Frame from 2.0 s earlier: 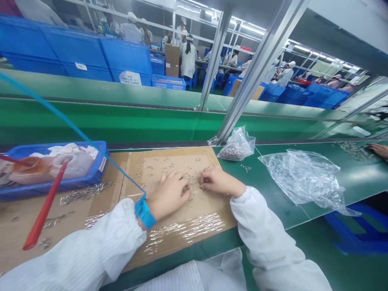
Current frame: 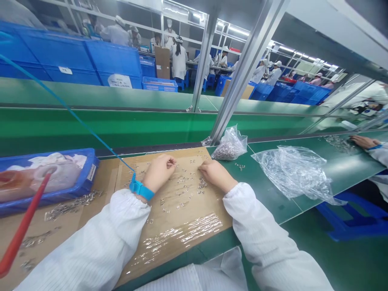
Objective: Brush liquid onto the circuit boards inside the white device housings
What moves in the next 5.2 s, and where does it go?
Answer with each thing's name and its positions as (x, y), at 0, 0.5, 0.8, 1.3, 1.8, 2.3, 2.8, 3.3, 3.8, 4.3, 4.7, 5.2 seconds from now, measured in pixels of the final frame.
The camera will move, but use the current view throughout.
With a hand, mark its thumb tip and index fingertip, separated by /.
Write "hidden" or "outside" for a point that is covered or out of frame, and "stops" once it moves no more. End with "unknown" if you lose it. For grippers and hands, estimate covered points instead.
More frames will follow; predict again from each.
left hand: (174, 165)/(176, 164) (183, 169)/(186, 169) (184, 169)/(186, 170) (187, 178)/(188, 180) (199, 183)/(201, 181) (202, 183)/(197, 177) (196, 177)/(194, 175) (191, 178)/(198, 178) (191, 178)/(199, 178) (193, 179)/(200, 181) (195, 175)/(194, 176) (194, 178)/(196, 179)
right hand: (203, 169)/(198, 171) (192, 175)/(190, 171) (195, 171)/(193, 173) (204, 177)/(198, 177) (204, 179)/(202, 181) (201, 177)/(201, 178) (203, 176)/(204, 177) (203, 177)/(205, 179) (200, 175)/(199, 179) (199, 175)/(195, 177) (199, 174)/(196, 176) (203, 176)/(200, 179)

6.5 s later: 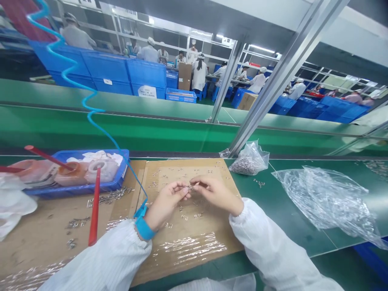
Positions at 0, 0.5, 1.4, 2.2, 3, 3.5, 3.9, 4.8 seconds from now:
left hand: (192, 189)/(188, 188) (193, 190)/(188, 188) (193, 191)/(189, 190) (188, 185)/(188, 184) (182, 194)/(185, 197) (181, 194)/(186, 197) (183, 195)/(187, 199) (181, 197)/(183, 200)
right hand: (195, 185)/(188, 183) (193, 189)/(191, 191) (216, 176)/(215, 180) (198, 187)/(196, 189) (204, 186)/(202, 188) (206, 185)/(205, 187) (203, 187)/(202, 189) (200, 185)/(199, 187)

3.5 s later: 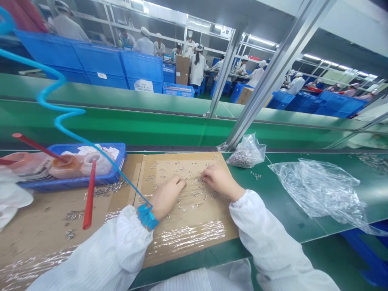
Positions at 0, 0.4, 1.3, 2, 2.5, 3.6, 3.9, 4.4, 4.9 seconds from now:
left hand: (179, 186)/(184, 189) (181, 187)/(185, 192) (179, 189)/(181, 192) (181, 189)/(185, 193) (211, 191)/(212, 191) (202, 194)/(204, 192) (199, 193)/(202, 189) (197, 194)/(198, 191) (200, 192)/(197, 187)
right hand: (204, 178)/(203, 179) (200, 180)/(199, 182) (198, 178)/(197, 179) (223, 184)/(220, 185) (225, 192)/(222, 195) (222, 181)/(217, 185) (213, 188)/(209, 187) (204, 192)/(202, 196) (204, 193)/(203, 197)

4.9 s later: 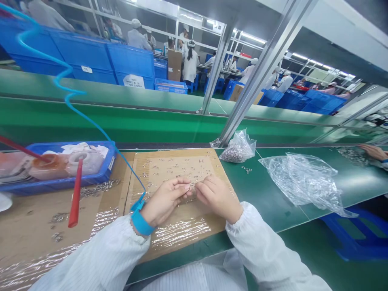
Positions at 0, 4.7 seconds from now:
left hand: (193, 187)/(190, 183) (124, 199)/(134, 193)
right hand: (198, 188)/(197, 192) (249, 182)/(244, 176)

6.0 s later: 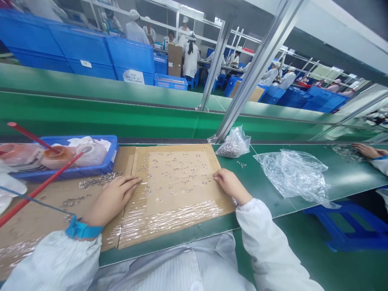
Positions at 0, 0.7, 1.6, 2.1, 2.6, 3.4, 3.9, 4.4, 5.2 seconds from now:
long red-handled brush: (42, 188) (42, 188) (42, 188) (42, 188) (42, 188) (42, 188) (42, 188) (42, 188) (53, 121)
left hand: (135, 187)/(140, 180) (135, 186)/(139, 182) (135, 187)/(138, 184) (135, 187)/(138, 184) (134, 187)/(138, 185) (135, 187)/(138, 184) (128, 201)/(139, 195) outside outside
right hand: (217, 177)/(216, 180) (217, 175)/(216, 178) (208, 183)/(207, 183) (207, 182)/(207, 183) (215, 181)/(213, 184) (215, 185)/(212, 189) (209, 180)/(205, 182) (75, 185)/(51, 167) (65, 134)/(63, 140)

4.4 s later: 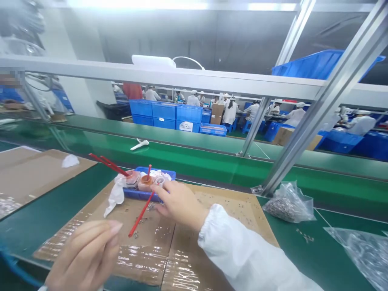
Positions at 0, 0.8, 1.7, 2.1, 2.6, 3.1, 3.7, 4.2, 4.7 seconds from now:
long red-handled brush: (142, 213) (176, 167) (195, 164) (210, 186) (140, 190) (126, 191) (157, 212) (149, 171) (145, 148)
red-handled brush: (149, 171) (149, 171) (149, 171) (149, 171) (149, 171) (149, 171) (149, 171) (149, 171) (148, 161)
white wiping cloth: (116, 194) (116, 194) (116, 194) (122, 188) (116, 188) (119, 190) (110, 190) (143, 177) (120, 196)
left hand: (110, 230)/(115, 222) (110, 222)/(115, 218) (112, 208)/(115, 203) (121, 192)/(119, 189) (109, 194)/(110, 193) (109, 198)/(116, 196) (80, 195)/(91, 194) (143, 178)/(146, 174) (124, 180)/(127, 177)
right hand: (158, 205)/(152, 189) (167, 170)/(165, 174) (188, 162)/(188, 163) (209, 180)/(208, 180) (131, 189)/(129, 193) (115, 191)/(112, 198) (147, 204)/(139, 205) (169, 174)/(165, 174) (145, 153)/(150, 159)

